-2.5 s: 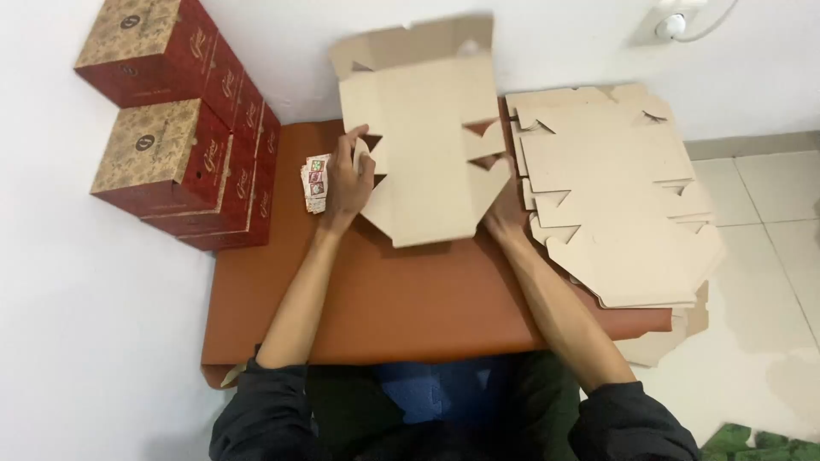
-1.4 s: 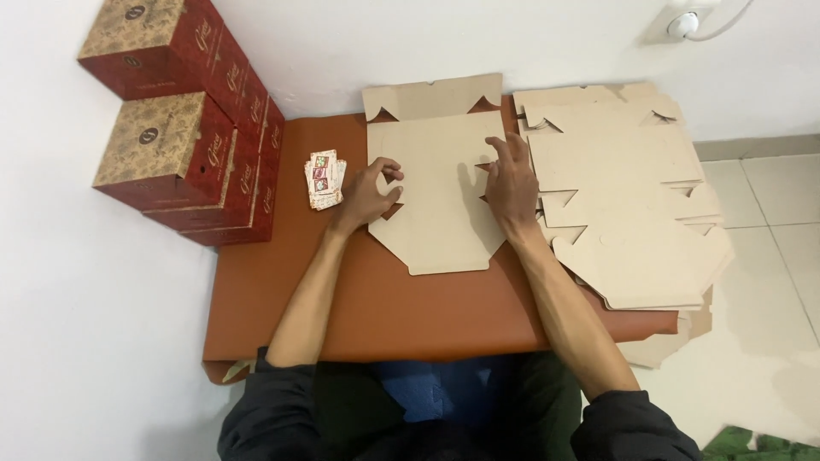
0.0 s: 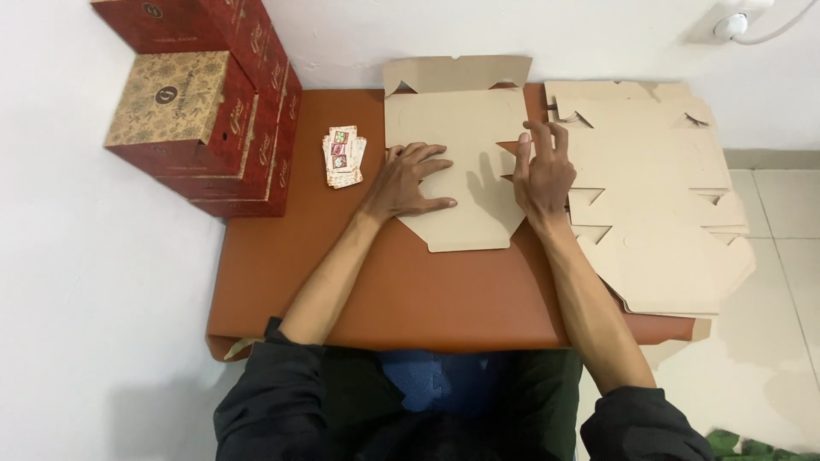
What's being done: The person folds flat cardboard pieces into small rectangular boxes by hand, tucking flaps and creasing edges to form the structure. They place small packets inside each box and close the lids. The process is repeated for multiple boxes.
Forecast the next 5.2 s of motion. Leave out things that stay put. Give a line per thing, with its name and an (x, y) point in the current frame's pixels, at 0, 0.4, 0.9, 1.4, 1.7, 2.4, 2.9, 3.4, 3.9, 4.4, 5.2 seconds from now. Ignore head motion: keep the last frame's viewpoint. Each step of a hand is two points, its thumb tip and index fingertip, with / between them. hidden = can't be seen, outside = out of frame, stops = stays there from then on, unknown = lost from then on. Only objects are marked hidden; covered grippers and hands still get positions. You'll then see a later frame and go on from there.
left hand: (456, 207)/(450, 167) (453, 205)/(450, 165) (450, 207)/(451, 169) (442, 207)/(442, 169) (444, 206)/(443, 168) (457, 212)/(460, 194) (457, 213)/(457, 193) (455, 213)/(457, 193) (456, 211)/(457, 194) (456, 212)/(458, 194) (417, 161)/(405, 174)
right hand: (527, 136)/(526, 125) (534, 147)/(524, 137) (488, 190)/(478, 190) (483, 203)/(478, 196) (481, 209)/(480, 201) (488, 228)/(482, 201) (488, 213)/(488, 209) (479, 181)/(483, 180) (488, 358)/(487, 342) (446, 221)/(452, 207) (463, 199)/(468, 194)

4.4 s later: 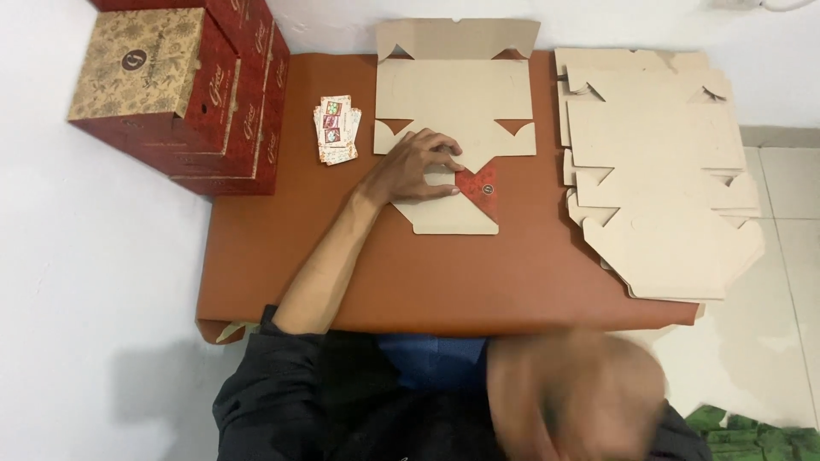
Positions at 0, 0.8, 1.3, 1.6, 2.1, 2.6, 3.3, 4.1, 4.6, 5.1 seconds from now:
left hand: (458, 192)/(459, 173) (416, 138)/(404, 151) (405, 123)/(418, 137) (428, 150)/(428, 165) (414, 162)/(417, 153) (415, 168)/(416, 151) (417, 204)/(425, 151) (444, 207)/(436, 159) (412, 192)/(416, 170) (438, 242)/(459, 168)
right hand: (450, 207)/(457, 192) (465, 179)/(470, 173) (466, 177)/(470, 174) (465, 176)/(453, 163) (467, 178)/(452, 183) (467, 177)/(454, 184) (467, 178)/(455, 185) (453, 201)/(453, 172) (515, 167)/(500, 159) (467, 212)/(476, 181)

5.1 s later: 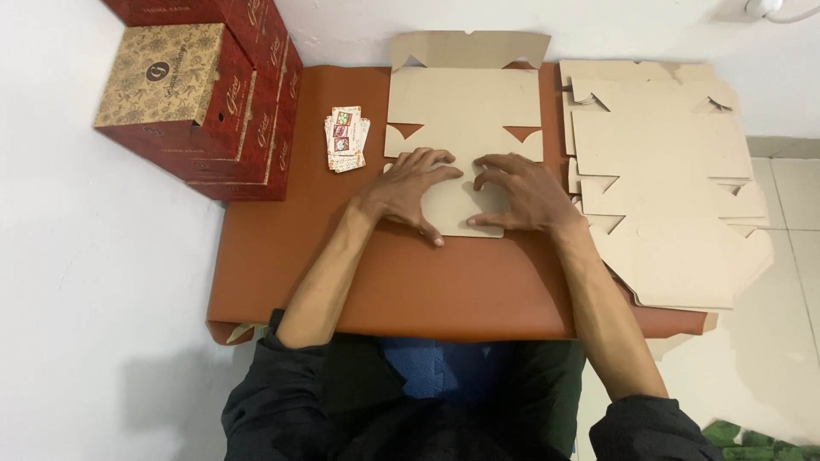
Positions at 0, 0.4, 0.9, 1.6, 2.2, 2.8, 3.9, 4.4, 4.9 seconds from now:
left hand: (442, 251)/(464, 178) (442, 228)/(459, 178) (434, 234)/(457, 175) (433, 235)/(458, 174) (435, 236)/(457, 174) (467, 215)/(474, 166) (471, 215)/(479, 150) (470, 214)/(477, 161) (469, 214)/(476, 161)
right hand: (471, 221)/(480, 191) (450, 225)/(472, 191) (443, 225)/(469, 189) (460, 231)/(470, 190) (484, 238)/(474, 193) (490, 163)/(522, 127) (496, 165)/(491, 155) (503, 153)/(497, 151) (505, 156)/(501, 154)

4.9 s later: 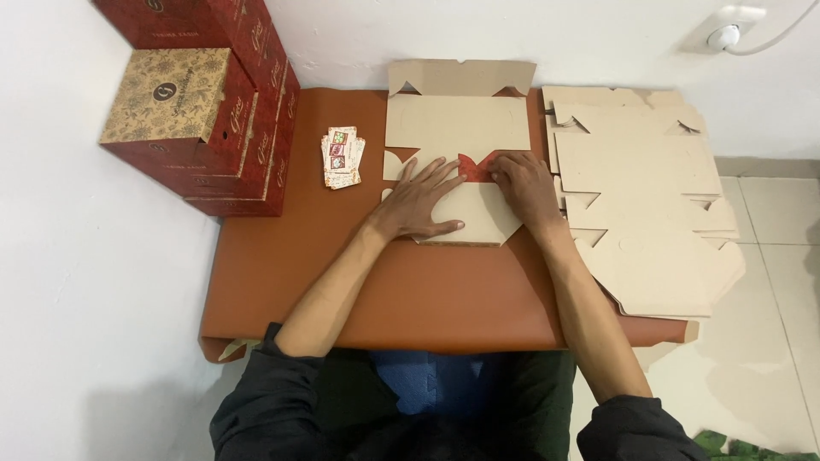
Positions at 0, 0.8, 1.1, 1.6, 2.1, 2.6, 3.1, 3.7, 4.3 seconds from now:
die-cut cardboard box blank with red and gold print: (459, 151) (461, 151) (460, 152) (460, 151) (460, 151) (459, 149) (462, 147) (462, 144) (460, 134)
left hand: (461, 227)/(467, 177) (421, 158)/(416, 127) (421, 173)/(429, 146) (412, 171)/(423, 157) (416, 170)/(420, 173) (415, 176)/(415, 182) (414, 174)/(401, 133) (449, 240)/(439, 232) (416, 153)/(404, 144)
right hand: (494, 173)/(490, 171) (482, 174)/(480, 168) (485, 175)/(463, 159) (480, 176)/(457, 178) (481, 175)/(456, 178) (479, 178)/(457, 176) (511, 170)/(510, 133) (502, 167)/(509, 168) (513, 158)/(516, 150)

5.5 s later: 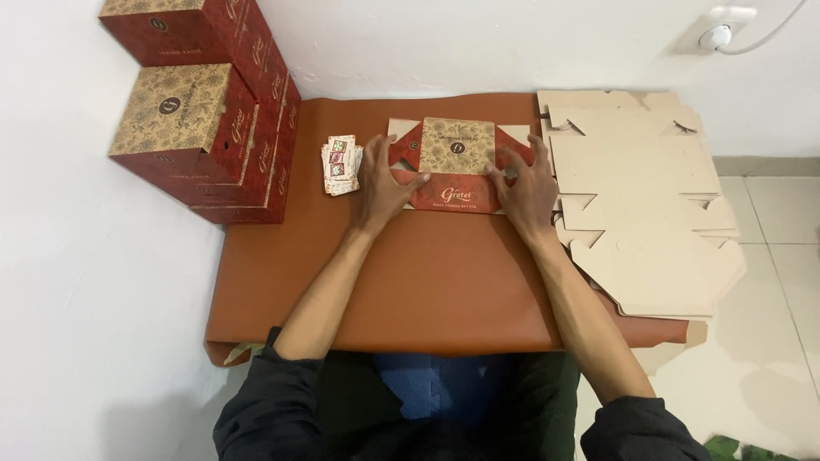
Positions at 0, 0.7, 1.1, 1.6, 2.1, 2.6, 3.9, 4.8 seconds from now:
die-cut cardboard box blank with red and gold print: (457, 164) (455, 165) (456, 164) (456, 165) (457, 165) (457, 166) (457, 168) (456, 180)
left hand: (431, 178)/(398, 137) (444, 211)/(439, 180) (440, 212)/(438, 179) (437, 216)/(435, 174) (437, 217)/(435, 174) (422, 181)/(422, 159) (402, 166)/(416, 172) (429, 201)/(436, 185)
right hand: (487, 166)/(501, 151) (456, 204)/(477, 171) (452, 209)/(479, 169) (465, 215)/(477, 171) (477, 206)/(476, 171) (486, 182)/(479, 170) (530, 151)/(512, 163) (473, 199)/(461, 184)

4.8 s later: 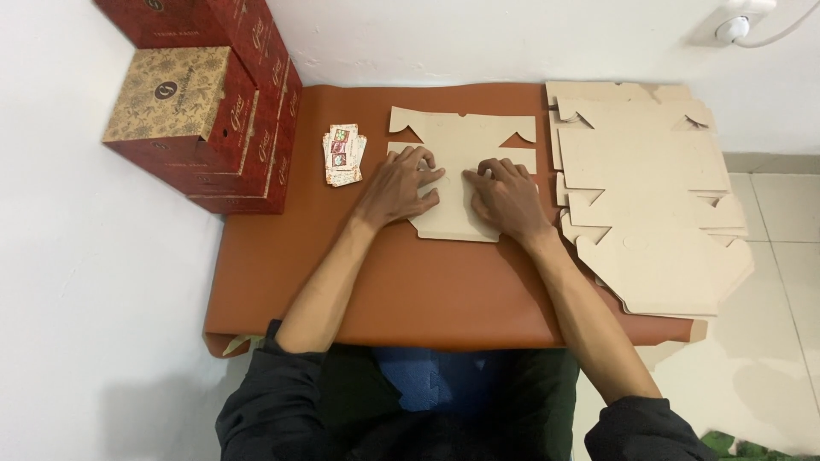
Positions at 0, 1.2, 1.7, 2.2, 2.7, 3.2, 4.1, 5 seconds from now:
die-cut cardboard box blank with red and gold print: (461, 173) (461, 172) (461, 172) (459, 185) (456, 195) (451, 226) (457, 186) (447, 159)
left hand: (434, 193)/(441, 177) (444, 190)/(447, 170) (455, 202)/(445, 171) (441, 188)/(444, 178) (459, 218)/(446, 177) (443, 229)/(466, 214) (449, 220)/(465, 196) (451, 213)/(460, 173)
right hand: (479, 192)/(467, 177) (482, 189)/(476, 175) (490, 181)/(479, 171) (471, 200)/(460, 194) (489, 172)/(478, 161) (468, 218)/(460, 179) (511, 158)/(508, 136) (513, 149)/(514, 138)

